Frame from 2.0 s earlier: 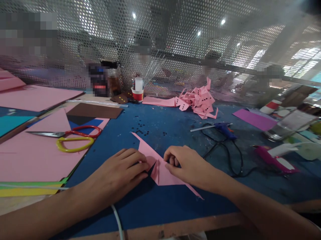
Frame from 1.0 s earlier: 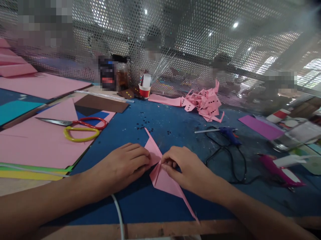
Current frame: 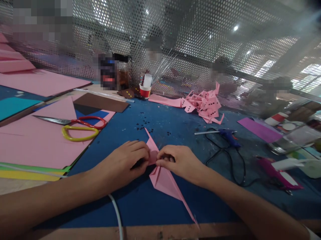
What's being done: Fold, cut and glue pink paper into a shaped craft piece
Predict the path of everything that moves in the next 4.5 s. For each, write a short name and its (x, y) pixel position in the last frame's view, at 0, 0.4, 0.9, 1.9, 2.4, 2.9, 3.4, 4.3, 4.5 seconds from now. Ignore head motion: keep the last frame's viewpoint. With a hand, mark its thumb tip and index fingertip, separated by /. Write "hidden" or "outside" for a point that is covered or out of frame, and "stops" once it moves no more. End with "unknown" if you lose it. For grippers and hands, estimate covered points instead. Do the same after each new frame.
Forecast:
left hand: (148, 160)/(147, 165) (148, 160)/(146, 165) (146, 167)/(154, 167) (144, 169)/(152, 169) (142, 171)/(149, 171) (138, 172)/(147, 174) (139, 172)/(148, 172) (137, 169)/(150, 171) (138, 168)/(148, 172)
right hand: (157, 163)/(158, 162) (158, 162)/(159, 162) (158, 162)/(158, 162) (158, 161)/(159, 162) (156, 163)/(158, 161) (159, 163)/(159, 162) (155, 162)/(159, 161) (165, 157)/(163, 157) (164, 161)/(166, 161)

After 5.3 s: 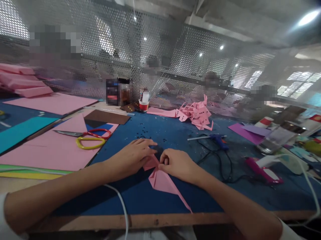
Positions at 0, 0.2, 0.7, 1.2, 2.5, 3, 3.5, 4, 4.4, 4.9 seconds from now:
pink folded paper craft piece: (158, 172) (159, 172) (155, 136) (158, 142) (153, 150) (151, 146) (151, 146) (152, 143) (125, 134) (120, 139)
left hand: (147, 155)/(157, 154) (147, 156)/(154, 159) (142, 136)/(142, 138) (150, 145)/(148, 148) (154, 150)/(150, 155) (152, 146)/(149, 150) (151, 145)/(150, 149) (149, 145)/(148, 147) (132, 139)/(133, 143) (129, 143)/(129, 146)
right hand: (161, 166)/(162, 164) (162, 166)/(161, 165) (182, 130)/(182, 129) (165, 139)/(168, 149) (159, 147)/(159, 150) (159, 145)/(159, 149) (162, 147)/(159, 149) (162, 145)/(162, 149) (157, 151)/(157, 156) (153, 160)/(152, 163)

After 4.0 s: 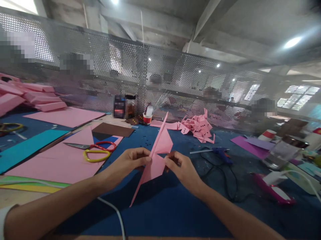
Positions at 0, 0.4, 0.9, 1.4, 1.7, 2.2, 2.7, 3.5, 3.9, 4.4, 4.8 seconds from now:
pink folded paper craft piece: (156, 156) (132, 148) (129, 153) (151, 146) (152, 147) (157, 150) (157, 150) (159, 146) (160, 146) (156, 145) (156, 145)
left hand: (153, 158)/(152, 160) (139, 153)/(139, 156) (137, 156)/(136, 160) (149, 154)/(146, 154) (151, 156)/(149, 154) (155, 164)/(155, 157) (156, 169)/(157, 160) (156, 171)/(155, 164) (158, 170)/(156, 165) (155, 160)/(152, 162) (155, 161)/(154, 162)
right hand: (165, 159)/(165, 163) (161, 165)/(160, 170) (157, 173)/(156, 177) (160, 174)/(157, 170) (157, 178)/(151, 175) (156, 176)/(152, 174) (156, 176)/(154, 173) (157, 172)/(156, 170) (159, 170)/(158, 169) (158, 170)/(163, 167) (154, 170)/(155, 166)

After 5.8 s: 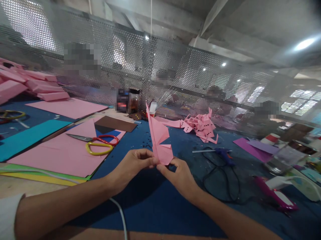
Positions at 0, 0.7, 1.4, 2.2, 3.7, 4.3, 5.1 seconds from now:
right hand: (158, 165)/(156, 164) (158, 165)/(155, 166) (158, 166)/(154, 168) (158, 167)/(155, 167) (158, 166)/(157, 172) (158, 170)/(155, 169) (159, 171)/(159, 175)

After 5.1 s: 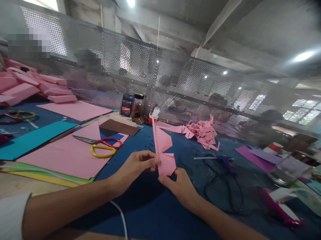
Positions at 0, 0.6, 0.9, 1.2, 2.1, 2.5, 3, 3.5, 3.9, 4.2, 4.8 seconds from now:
pink folded paper craft piece: (162, 152) (162, 152) (168, 180) (168, 182) (164, 197) (162, 198) (158, 197) (158, 197) (159, 196) (161, 196) (163, 196)
left hand: (161, 161)/(159, 165) (160, 160)/(156, 165) (166, 185)/(160, 184) (167, 186)/(162, 186) (170, 170)/(166, 173) (171, 168)/(166, 172) (170, 168)/(164, 172) (171, 167)/(165, 173) (170, 167)/(166, 173) (169, 168)/(165, 173) (165, 165)/(166, 171)
right hand: (161, 177)/(161, 181) (165, 176)/(160, 167) (184, 151)/(175, 153) (179, 153)/(176, 156) (173, 159)/(168, 159) (173, 160)/(168, 161) (168, 166)/(167, 164) (169, 167)/(168, 166) (170, 167)/(168, 167) (170, 167)/(168, 167) (171, 169)/(165, 166)

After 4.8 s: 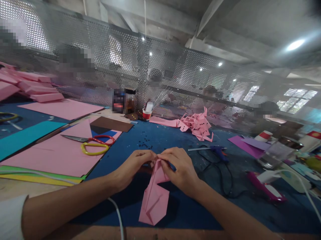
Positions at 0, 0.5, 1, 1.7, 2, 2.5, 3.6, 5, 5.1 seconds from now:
pink folded paper craft piece: (155, 186) (156, 185) (156, 183) (163, 166) (160, 169) stops
left hand: (157, 157)/(158, 163) (163, 161)/(162, 165) (164, 161)/(159, 168) (154, 177)/(167, 162) (159, 170)/(158, 170) (161, 170)/(158, 170) stops
right hand: (163, 160)/(157, 158) (164, 158)/(161, 158) (163, 157)/(163, 158) (174, 145)/(173, 147) (171, 148)/(171, 150) (171, 148)/(171, 151) (170, 149)/(171, 152) (164, 156)/(168, 161) (165, 155)/(168, 161)

